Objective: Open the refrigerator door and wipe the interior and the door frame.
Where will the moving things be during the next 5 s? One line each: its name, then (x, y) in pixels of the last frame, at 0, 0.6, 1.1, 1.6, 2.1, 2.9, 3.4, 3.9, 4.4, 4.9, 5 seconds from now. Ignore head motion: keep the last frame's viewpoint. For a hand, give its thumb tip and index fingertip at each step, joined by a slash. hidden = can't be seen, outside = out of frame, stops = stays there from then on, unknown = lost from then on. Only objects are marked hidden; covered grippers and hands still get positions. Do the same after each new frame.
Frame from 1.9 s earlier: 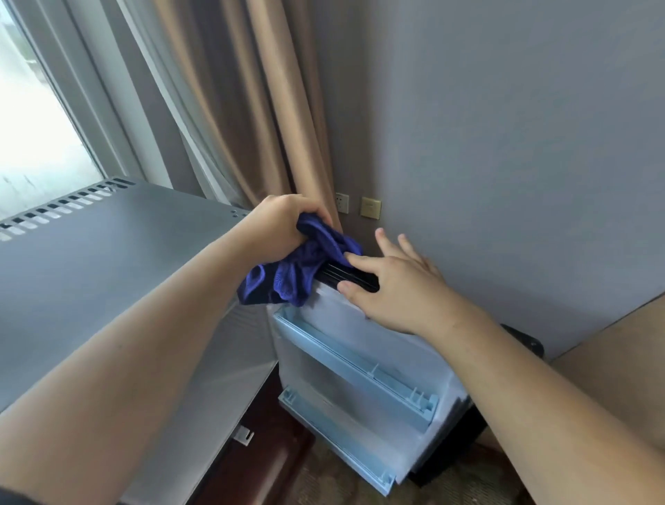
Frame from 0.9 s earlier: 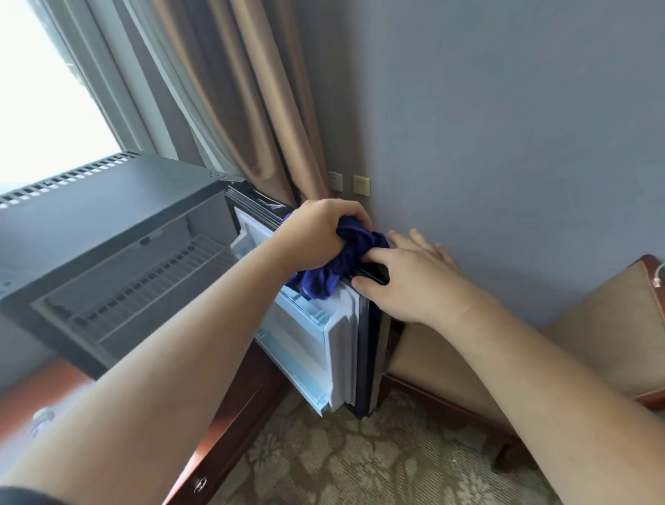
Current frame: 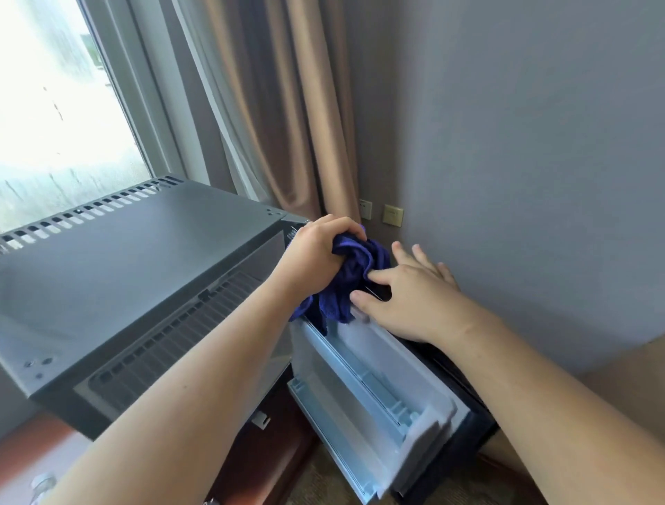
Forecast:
blue cleaning cloth: (345, 276) (314, 258) (416, 356) (508, 425) (395, 339) (365, 296) (454, 395) outside outside (50, 340) (47, 330)
mini fridge door: (379, 380) (380, 392) (370, 386) (376, 390) (373, 394) (362, 376) (363, 395) (345, 365) stops
left hand: (335, 254)/(360, 239) (312, 234)/(335, 221) (437, 334)/(460, 311) (570, 393)/(544, 358) (405, 310)/(418, 283) (394, 289)/(405, 261) (483, 391)/(494, 347) (430, 438)/(436, 403) outside (30, 318)/(45, 272) (22, 307)/(40, 268)
right hand: (349, 294)/(358, 268) (303, 278)/(319, 253) (447, 400)/(431, 344) (520, 450)/(528, 406) (472, 400)/(514, 295) (496, 341)/(484, 304) (525, 427)/(523, 349) (368, 472)/(383, 349) outside (10, 330)/(26, 294) (5, 318)/(25, 286)

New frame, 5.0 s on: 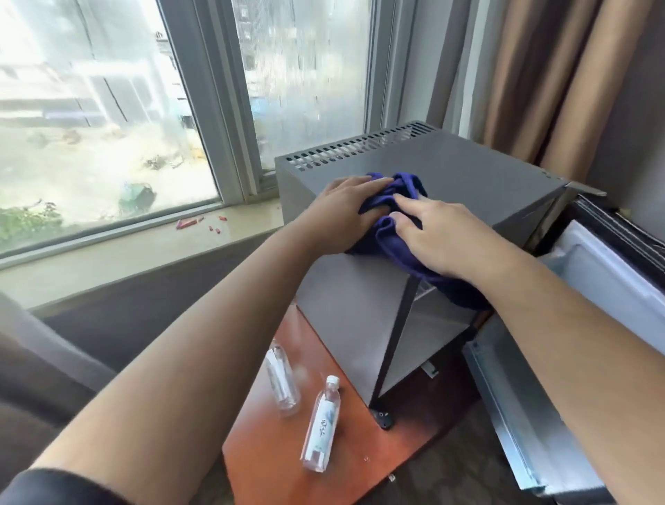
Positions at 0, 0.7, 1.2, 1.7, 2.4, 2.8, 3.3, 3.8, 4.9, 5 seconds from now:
blue cleaning cloth: (395, 229) (315, 172) (288, 166) (305, 286) (285, 174) (302, 219) (323, 317) (325, 227) (344, 363) (339, 365)
left hand: (384, 206)/(389, 178) (305, 172)/(313, 149) (276, 182)/(270, 160) (297, 297)/(294, 284) (281, 193)/(277, 176) (297, 240)/(291, 225) (315, 330)/(312, 324) (318, 251)/(309, 239) (316, 373)/(332, 351) (314, 368)/(327, 352)
right hand: (394, 210)/(390, 190) (305, 191)/(320, 150) (287, 182)/(274, 150) (295, 304)/(288, 283) (283, 195)/(274, 168) (296, 251)/(288, 221) (316, 343)/(305, 319) (322, 262)/(309, 227) (337, 397)/(331, 366) (333, 396)/(327, 366)

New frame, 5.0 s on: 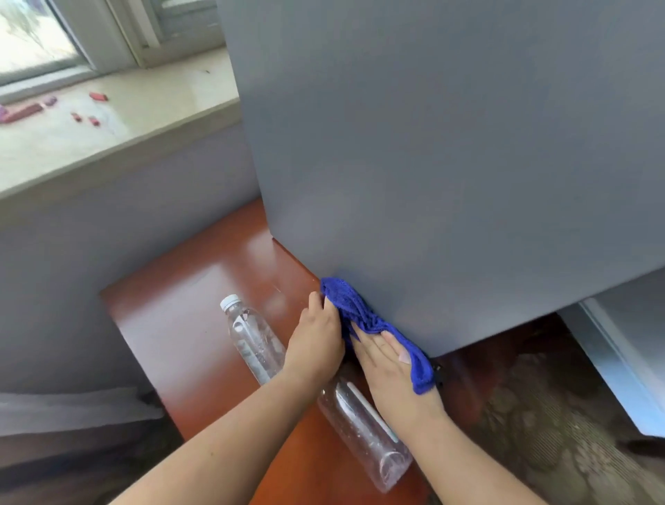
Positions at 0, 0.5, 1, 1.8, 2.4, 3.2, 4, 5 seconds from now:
blue cleaning cloth: (369, 320) (309, 264) (305, 255) hidden outside outside outside outside
left hand: (328, 329)/(341, 302) (278, 271)/(276, 249) (283, 264)/(283, 257) outside outside outside outside outside
right hand: (373, 368)/(354, 326) (301, 298)/(286, 264) (305, 284)/(286, 249) unknown

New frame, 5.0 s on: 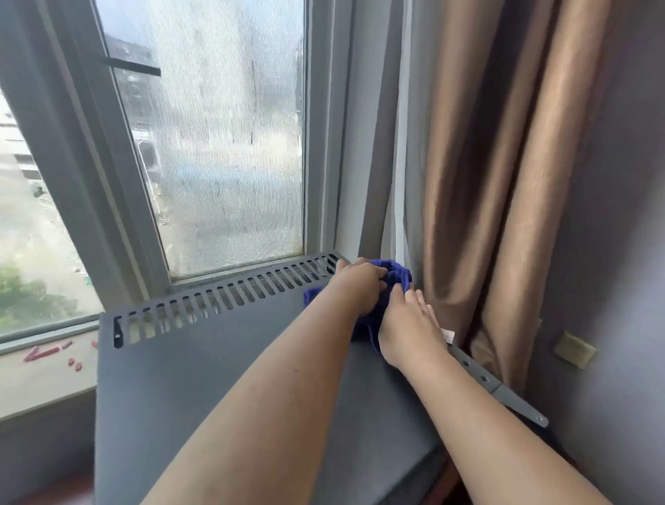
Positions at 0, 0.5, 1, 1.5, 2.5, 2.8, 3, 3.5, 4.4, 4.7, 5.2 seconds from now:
blue cleaning cloth: (379, 297) (291, 274) (257, 362) outside (156, 324) (129, 343) (120, 403) outside outside outside outside
left hand: (377, 282)/(382, 280) (280, 257)/(285, 259) (254, 349)/(259, 335) outside/(224, 489) (117, 313)/(139, 286) (79, 358)/(94, 322) (69, 444)/(75, 392) outside outside outside outside/(145, 493)
right hand: (384, 318)/(402, 279) (302, 287)/(303, 257) (276, 384)/(280, 346) outside (133, 339)/(165, 310) (99, 370)/(126, 332) (88, 442)/(95, 378) outside outside outside outside

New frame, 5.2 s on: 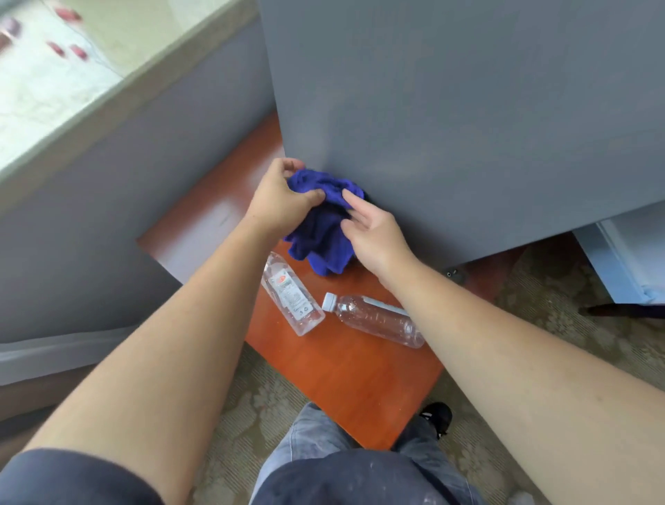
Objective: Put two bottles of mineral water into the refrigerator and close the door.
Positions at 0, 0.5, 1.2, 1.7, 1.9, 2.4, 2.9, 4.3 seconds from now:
blue cleaning cloth: (324, 221) (327, 246) stops
mini fridge door: (629, 260) (629, 260) (629, 260) (629, 260) (629, 260) (629, 260) (629, 260) outside
clear water bottle: (290, 293) (282, 295) (542, 371) (559, 231) (534, 190) (452, 143) (428, 124) hidden
clear water bottle: (376, 319) (368, 313) (625, 342) (584, 211) (554, 166) (493, 116) (455, 95) hidden
left hand: (319, 192)/(301, 170) (301, 289)/(263, 294) (553, 391)/(512, 355) (560, 253)/(535, 227) (542, 211)/(517, 185) (461, 160)/(422, 149) (443, 142)/(408, 133) unknown
right hand: (345, 226)/(338, 200) (386, 349)/(389, 296) (649, 405)/(655, 343) (594, 251)/(588, 213) (554, 206)/(552, 181) (479, 155)/(485, 124) (441, 140)/(442, 117) unknown

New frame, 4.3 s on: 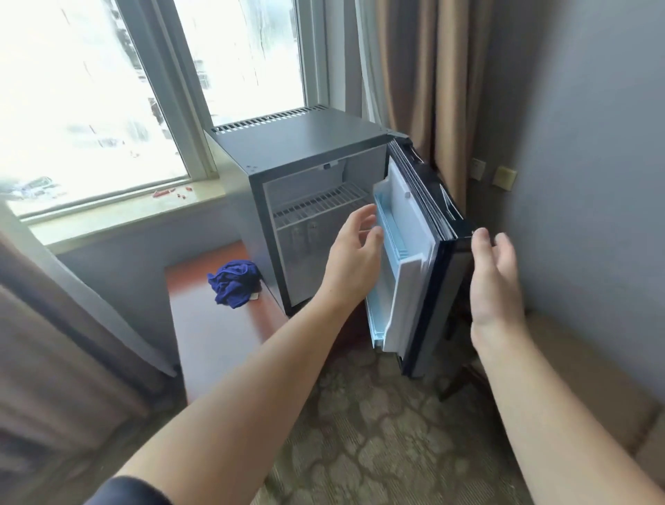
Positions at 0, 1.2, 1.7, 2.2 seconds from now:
mini fridge door: (418, 255) (327, 246) (327, 222) (316, 241)
left hand: (374, 228)/(374, 206) (186, 182)/(204, 185) (182, 175)/(195, 181) (83, 88)/(135, 142)
right hand: (470, 233)/(485, 229) (279, 201)/(295, 212) (259, 182)/(267, 184) (186, 38)/(193, 118)

